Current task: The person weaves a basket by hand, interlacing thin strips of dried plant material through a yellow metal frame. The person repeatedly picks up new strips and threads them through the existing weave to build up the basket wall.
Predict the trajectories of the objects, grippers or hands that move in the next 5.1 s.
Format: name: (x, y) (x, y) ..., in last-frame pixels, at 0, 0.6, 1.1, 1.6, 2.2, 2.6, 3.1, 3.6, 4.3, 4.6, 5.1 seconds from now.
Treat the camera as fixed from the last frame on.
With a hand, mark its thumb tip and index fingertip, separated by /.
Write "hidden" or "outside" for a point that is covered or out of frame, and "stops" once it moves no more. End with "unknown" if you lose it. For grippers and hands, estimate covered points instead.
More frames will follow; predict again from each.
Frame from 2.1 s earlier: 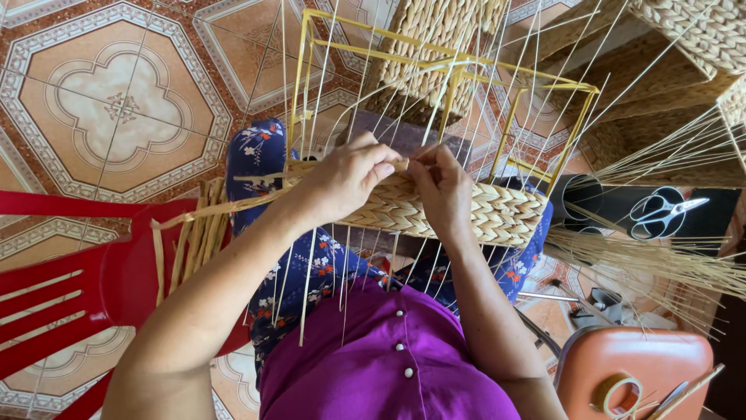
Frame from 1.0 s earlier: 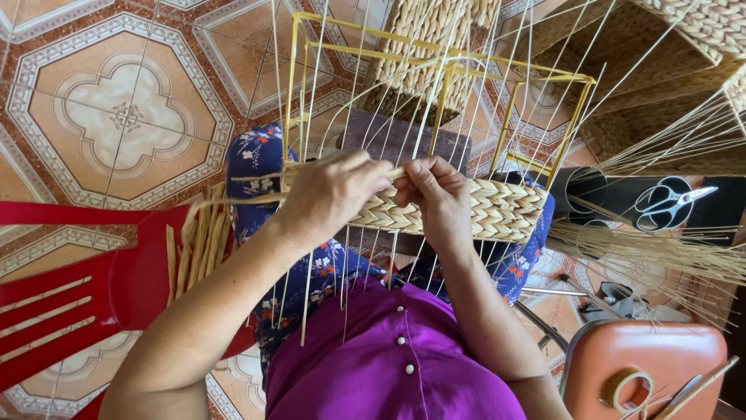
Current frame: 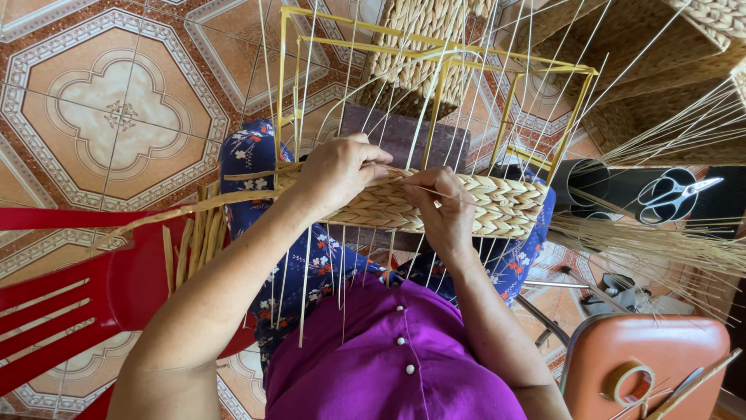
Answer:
long twisted dried plant strip: (221, 201) (222, 211) (216, 221) (211, 250) (201, 254) (210, 237) (265, 61) (209, 69) (195, 141) (263, 100) (218, 80)
left hand: (387, 173)/(384, 163) (359, 188)/(365, 166) (375, 152)/(352, 151) (370, 164)/(375, 140) (347, 188)/(342, 150) (335, 159)/(333, 156) (362, 135)/(365, 143) (297, 110)/(314, 66) (351, 196)/(324, 160) (332, 179)/(321, 163) (332, 145)/(311, 151)
right hand: (408, 188)/(412, 185) (394, 134)/(395, 138) (376, 158)/(378, 155) (379, 153)/(378, 148) (375, 144)/(377, 144) (363, 161)/(360, 151) (374, 155)/(376, 150) (354, 157)/(350, 153) (368, 132)/(368, 136) (408, 108)/(401, 120) (350, 150)/(350, 146)

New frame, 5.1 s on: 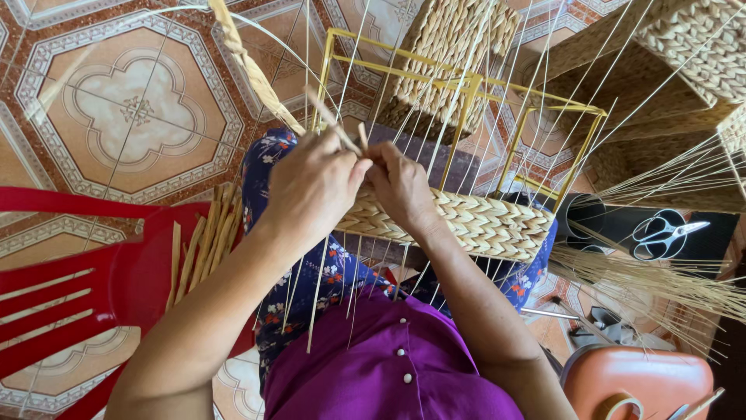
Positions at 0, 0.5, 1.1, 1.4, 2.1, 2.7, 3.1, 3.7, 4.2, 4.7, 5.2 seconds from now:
long twisted dried plant strip: (259, 84) (233, 197) (206, 240) (220, 278) (367, 65) (230, 175) (222, 296) (160, 222) (222, 219) (224, 232) (224, 232)
left hand: (360, 155)/(339, 159) (376, 148)/(387, 155) (343, 194)/(344, 154) (325, 184)/(325, 169) (347, 108)/(354, 131) (328, 181)/(329, 157) (315, 158)/(306, 156) (336, 154)/(333, 150) (241, 158)/(241, 149) (205, 234)/(196, 232) (212, 232)/(199, 230)
right hand: (373, 161)/(374, 157) (376, 162)/(373, 155) (371, 154)/(371, 141) (366, 169)/(359, 148) (369, 152)/(367, 155) (350, 152)/(349, 149) (327, 161)/(326, 157) (339, 155)/(340, 144) (342, 164)/(346, 127) (397, 195)/(389, 178) (391, 193)/(381, 182)

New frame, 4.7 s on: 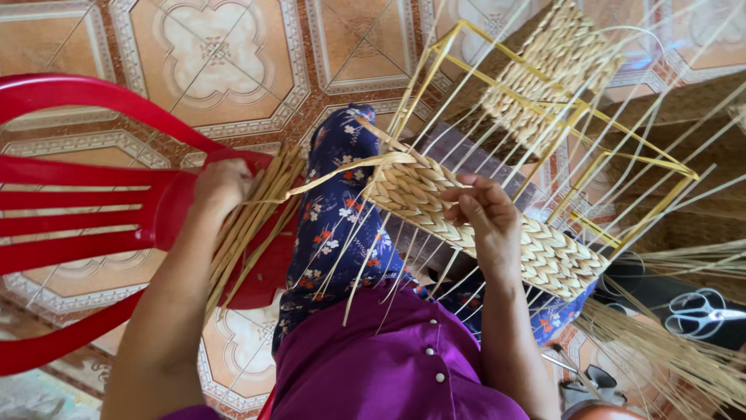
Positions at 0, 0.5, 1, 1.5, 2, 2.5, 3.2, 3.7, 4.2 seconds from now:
yellow metal basket frame with woven wall: (490, 208) (498, 213) (500, 215) (505, 217) (503, 216) (506, 215) (501, 215) stops
long twisted dried plant strip: (297, 190) (297, 190) (297, 190) (231, 169) (239, 166) (231, 181) (349, 142) (436, 57) (459, 77)
flat dried plant strip: (227, 239) (227, 225) (129, 162) (262, 140) (308, 122) (309, 113) (250, 92) (374, 159) (350, 173)
left hand: (253, 183)/(245, 178) (262, 183)/(249, 177) (175, 106)/(179, 85) (425, 158)/(426, 148) (411, 159)/(413, 145) (403, 156)/(401, 146) (389, 117)/(378, 111) (389, 135)/(384, 134) (392, 122)/(401, 131)
right hand: (466, 197)/(463, 179) (460, 194)/(453, 180) (454, 171)/(448, 157) (430, 144)/(430, 141) (428, 177)/(431, 174) (438, 140)/(439, 141) (397, 145)/(396, 137) (420, 137)/(435, 127) (408, 135)/(407, 133)

